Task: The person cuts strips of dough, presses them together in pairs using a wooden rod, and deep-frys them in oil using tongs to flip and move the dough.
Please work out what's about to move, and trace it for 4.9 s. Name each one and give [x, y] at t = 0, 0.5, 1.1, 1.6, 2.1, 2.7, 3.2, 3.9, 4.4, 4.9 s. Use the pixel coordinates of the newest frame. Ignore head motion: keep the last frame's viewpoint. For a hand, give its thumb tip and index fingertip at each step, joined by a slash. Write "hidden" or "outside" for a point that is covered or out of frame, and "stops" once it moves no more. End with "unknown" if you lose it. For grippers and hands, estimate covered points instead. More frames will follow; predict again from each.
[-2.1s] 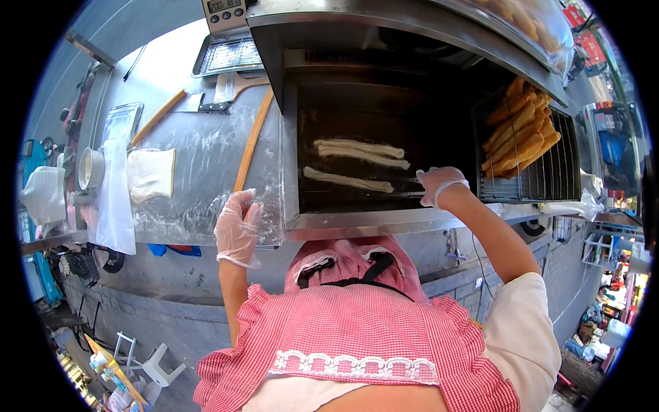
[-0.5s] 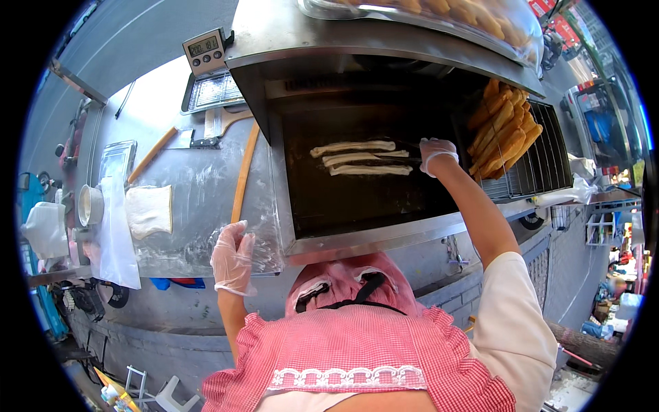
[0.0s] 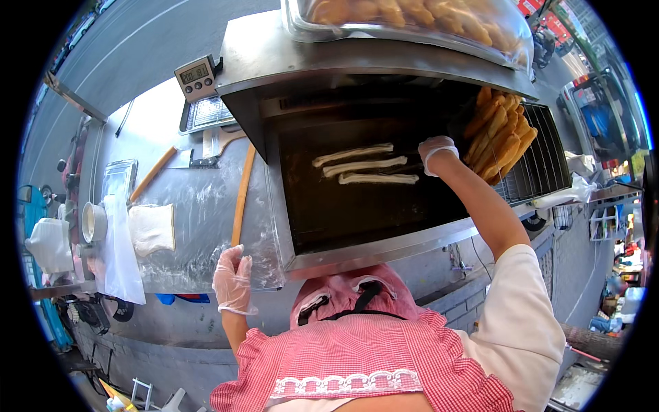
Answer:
metal tongs: [406, 167] [454, 175] [527, 196] [510, 196] [478, 197] stops
dough strip: [364, 166] [352, 173] stops
long flat wooden stick: [242, 195] [242, 195] [242, 195] [242, 195] [242, 195] [245, 181] [259, 170] [244, 172] [196, 158] [198, 155]
left hand: [248, 259]/[240, 250] [279, 232]/[273, 218] [337, 231]/[328, 217] [245, 276]/[224, 261] [168, 281]/[150, 265] [219, 279]/[226, 257] [267, 271]/[278, 247] [220, 210]/[207, 187] [192, 226]/[189, 204] [173, 223]/[175, 214]
right hand: [434, 164]/[432, 160] [489, 198]/[490, 168] [557, 211]/[560, 208] [483, 165]/[483, 147] [254, 284]/[270, 260] [245, 221]/[256, 201] [266, 214]/[273, 199] [254, 215]/[256, 196] [207, 169]/[205, 156] [182, 236]/[190, 232]

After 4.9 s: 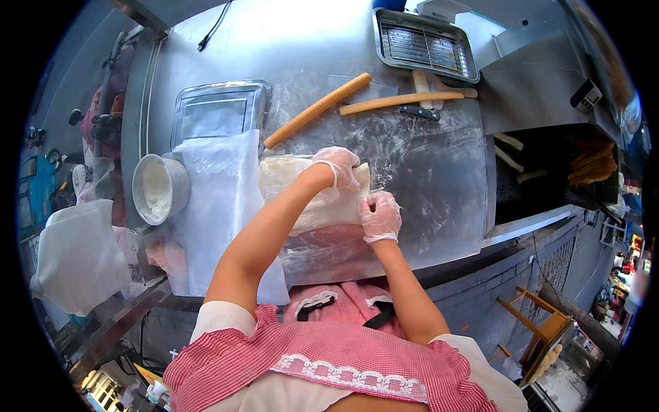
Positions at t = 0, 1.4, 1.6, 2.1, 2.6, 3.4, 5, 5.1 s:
flat slab of dough: [315, 194] [371, 198] [370, 199] [373, 192] stops
round wooden rolling pin: [317, 109] [317, 109] [314, 113] [357, 199] [370, 201] [440, 191] [349, 138] [348, 135]
left hand: [355, 186]/[351, 172] [329, 207]/[320, 177] [332, 190]/[326, 161] [330, 200]/[306, 161] [405, 217]/[411, 179] [475, 209]/[487, 180] [345, 143]/[351, 124] [341, 141]/[347, 122]
right hand: [360, 203]/[371, 197] [443, 161]/[448, 158] [365, 96]/[354, 84] [369, 239]/[379, 213] [376, 250]/[398, 224] [426, 238]/[452, 218] [408, 111]/[404, 97] [408, 112]/[404, 97]

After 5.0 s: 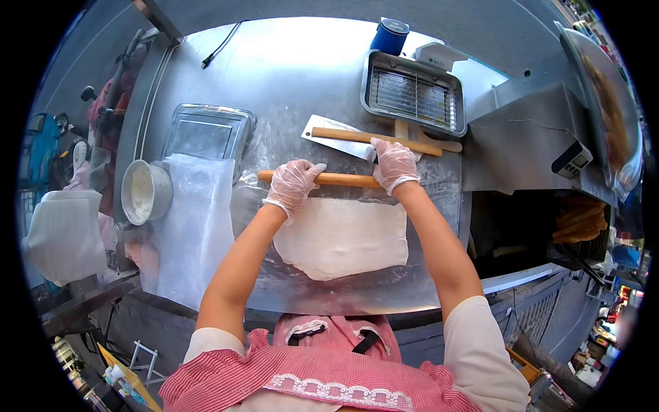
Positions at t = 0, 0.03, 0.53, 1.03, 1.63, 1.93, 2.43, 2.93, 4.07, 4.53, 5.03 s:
flat slab of dough: [342, 237] [342, 237] [342, 237] [331, 234] [333, 235] [332, 234] [325, 231] [335, 238] [351, 235] stops
round wooden rolling pin: [321, 179] [320, 177] [309, 143] [309, 143] [309, 143] [309, 143] [309, 143] [309, 143] [327, 248] [369, 252] [401, 254]
black-handled cleaver: [348, 141] [349, 141] [372, 194] [325, 204] [377, 217] [372, 169] stops
left hand: [315, 185]/[323, 167] [312, 182]/[319, 164] [352, 288]/[355, 283] [313, 272]/[313, 263] [381, 273]/[384, 270] [377, 239]/[382, 227] [385, 235]/[381, 223] [328, 229]/[329, 202] [329, 242]/[336, 235] [394, 270]/[412, 238] [423, 269]/[438, 243]
right hand: [382, 160]/[379, 145] [381, 160]/[379, 145] [405, 202]/[406, 198] [358, 203]/[361, 203] [412, 218]/[406, 212] [401, 191]/[398, 173] [383, 245]/[393, 242] [391, 233]/[397, 226] [340, 282]/[358, 254] [359, 292]/[384, 272] [386, 294]/[413, 278]

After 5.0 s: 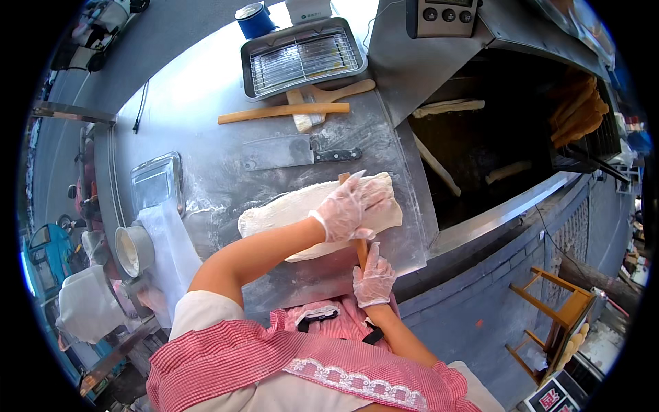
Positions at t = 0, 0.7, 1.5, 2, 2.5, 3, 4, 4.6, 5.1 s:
flat slab of dough: [319, 215] [319, 215] [319, 215] [319, 215] [319, 215] [308, 220] [299, 218] [333, 219] [318, 225]
round wooden rolling pin: [355, 224] [317, 231] [245, 225] [217, 161] stops
black-handled cleaver: [289, 153] [289, 153] [289, 153] [280, 171] [253, 190] [317, 195] [297, 147] stops
left hand: [380, 234]/[392, 199] [344, 228]/[347, 198] [237, 217]/[240, 204] [231, 212]/[225, 200] [286, 271]/[283, 264] [336, 257]/[336, 246] [347, 200]/[341, 187] [274, 228]/[267, 206] [222, 180]/[213, 161]
right hand: [361, 269]/[383, 244] [326, 277]/[337, 247] [280, 235]/[278, 214] [322, 170]/[308, 162] [282, 187]/[287, 184] [357, 183]/[351, 177] [354, 213]/[365, 207] [400, 184]/[402, 182] [372, 188]/[385, 178]

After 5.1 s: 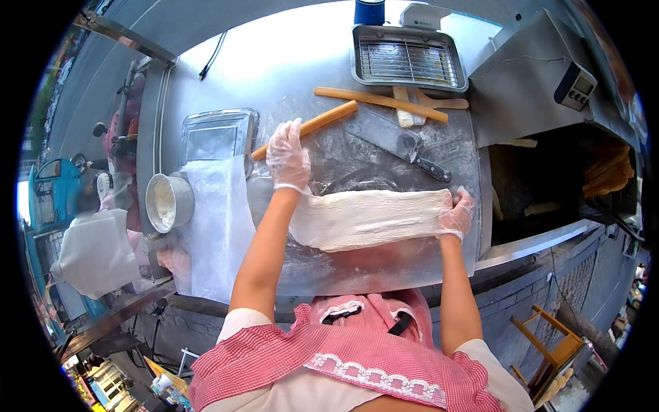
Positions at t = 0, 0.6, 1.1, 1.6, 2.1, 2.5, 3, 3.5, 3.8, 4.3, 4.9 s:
round wooden rolling pin: [305, 128] [354, 229] [412, 225] [461, 223] [376, 225] [327, 234] [314, 146] [307, 140] stops
black-handled cleaver: [392, 139] [392, 139] [392, 139] [392, 139] [392, 139] [392, 139] [397, 135] [353, 174] [396, 170] [419, 183] [390, 142]
left hand: [302, 150]/[300, 128] [347, 242]/[363, 224] [431, 244]/[447, 210] [494, 241]/[510, 212] [399, 234]/[409, 201] [343, 240]/[348, 206] [306, 157]/[306, 140] [353, 266]/[354, 260] [393, 267]/[395, 262] [408, 266]/[412, 257] [393, 214]/[401, 199]
right hand: [446, 194]/[458, 188] [357, 272]/[373, 249] [403, 271]/[427, 251] [442, 267]/[464, 251] [370, 276]/[386, 247] [331, 282]/[339, 249] [428, 161]/[424, 147] [394, 176]/[392, 173] [431, 176]/[430, 174] [456, 186]/[451, 182] [431, 165]/[424, 149]

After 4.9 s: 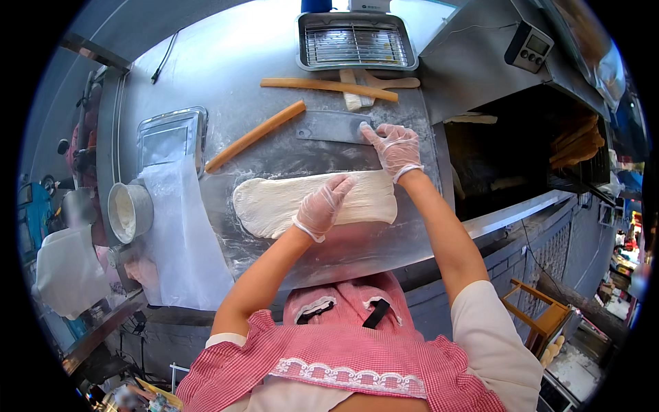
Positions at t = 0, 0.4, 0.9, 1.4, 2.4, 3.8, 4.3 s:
flat slab of dough: [313, 202] [307, 202] [308, 204] [328, 205] stops
round wooden rolling pin: [255, 135] [255, 135] [255, 135] [255, 135] [356, 206] [304, 220] [272, 144]
left hand: [345, 199]/[351, 183] [375, 184]/[372, 169] [354, 184]/[352, 163] [255, 182]/[244, 159] [381, 230]/[397, 199] [332, 229]/[337, 195] [254, 154]/[258, 138]
right hand: [381, 146]/[372, 131] [382, 206]/[394, 200] [374, 183]/[379, 181] [407, 180]/[416, 174] [355, 256]/[377, 232] [302, 273]/[314, 240] [376, 151]/[376, 131]

